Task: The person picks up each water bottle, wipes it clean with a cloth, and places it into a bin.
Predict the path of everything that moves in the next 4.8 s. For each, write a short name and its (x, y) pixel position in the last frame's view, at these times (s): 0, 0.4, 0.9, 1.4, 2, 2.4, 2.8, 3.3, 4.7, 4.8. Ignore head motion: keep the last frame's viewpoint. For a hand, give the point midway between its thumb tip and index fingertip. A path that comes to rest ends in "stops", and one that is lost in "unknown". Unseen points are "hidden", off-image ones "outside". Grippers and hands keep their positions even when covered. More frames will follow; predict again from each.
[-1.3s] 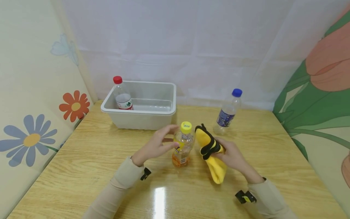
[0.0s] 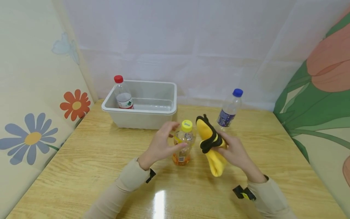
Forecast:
yellow cloth with black trim: (211, 145) (208, 145) (205, 147) (203, 149) (202, 153) (202, 159) (201, 163) (201, 166) (209, 153) (210, 152)
right hand: (216, 140) (213, 140) (206, 140) (203, 142) (202, 146) (199, 152) (199, 155) (198, 155) (211, 147) (212, 146)

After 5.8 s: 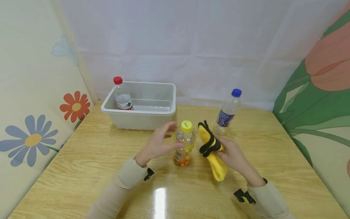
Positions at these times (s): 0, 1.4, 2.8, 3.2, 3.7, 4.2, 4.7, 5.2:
yellow cloth with black trim: (212, 151) (209, 147) (203, 152) (202, 158) (203, 162) (203, 164) (204, 165) (210, 157)
right hand: (215, 144) (212, 141) (204, 145) (203, 150) (202, 152) (202, 154) (202, 156) (210, 150)

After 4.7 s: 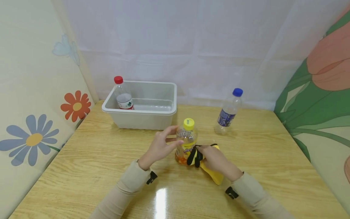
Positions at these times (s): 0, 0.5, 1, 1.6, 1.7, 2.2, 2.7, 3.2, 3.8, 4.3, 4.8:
yellow cloth with black trim: (205, 165) (211, 156) (212, 149) (212, 144) (212, 143) (209, 140) (206, 140) (205, 141) (202, 143) (200, 148) (199, 153)
right hand: (203, 156) (211, 150) (217, 144) (217, 141) (217, 141) (215, 138) (211, 138) (208, 142) (205, 145) (202, 150) (200, 152)

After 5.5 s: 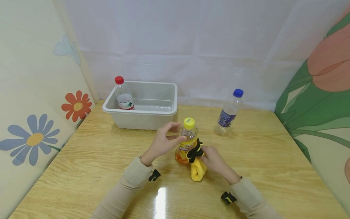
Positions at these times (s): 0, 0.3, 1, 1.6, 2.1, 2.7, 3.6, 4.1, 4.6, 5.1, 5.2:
yellow cloth with black trim: (197, 160) (197, 161) (207, 149) (210, 147) (211, 142) (208, 139) (204, 141) (202, 145) (201, 149) (199, 155) (199, 155)
right hand: (199, 155) (199, 156) (211, 149) (216, 148) (218, 144) (214, 141) (207, 145) (206, 149) (204, 152) (201, 155) (201, 155)

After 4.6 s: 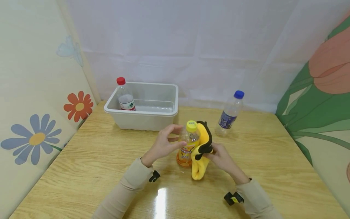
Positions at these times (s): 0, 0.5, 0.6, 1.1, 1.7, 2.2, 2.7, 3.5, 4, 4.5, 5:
yellow cloth with black trim: (201, 150) (199, 156) (199, 156) (201, 157) (207, 154) (210, 147) (210, 142) (206, 140) (203, 145) (200, 155) (214, 152)
right hand: (204, 153) (201, 156) (201, 156) (203, 156) (210, 156) (215, 150) (216, 143) (211, 141) (207, 146) (203, 153) (218, 149)

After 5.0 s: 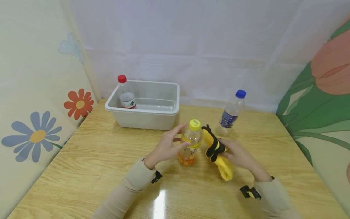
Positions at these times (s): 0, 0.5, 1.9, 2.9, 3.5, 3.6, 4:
yellow-capped plastic bottle: (190, 144) (190, 144) (176, 132) (163, 123) (154, 109) (153, 106) (149, 90)
yellow cloth with black trim: (216, 152) (226, 160) (222, 163) stops
left hand: (192, 134) (192, 134) (175, 121) (158, 110) (149, 95) (147, 92) (142, 74)
right hand: (219, 149) (225, 157) (209, 144) (185, 115) (179, 110) stops

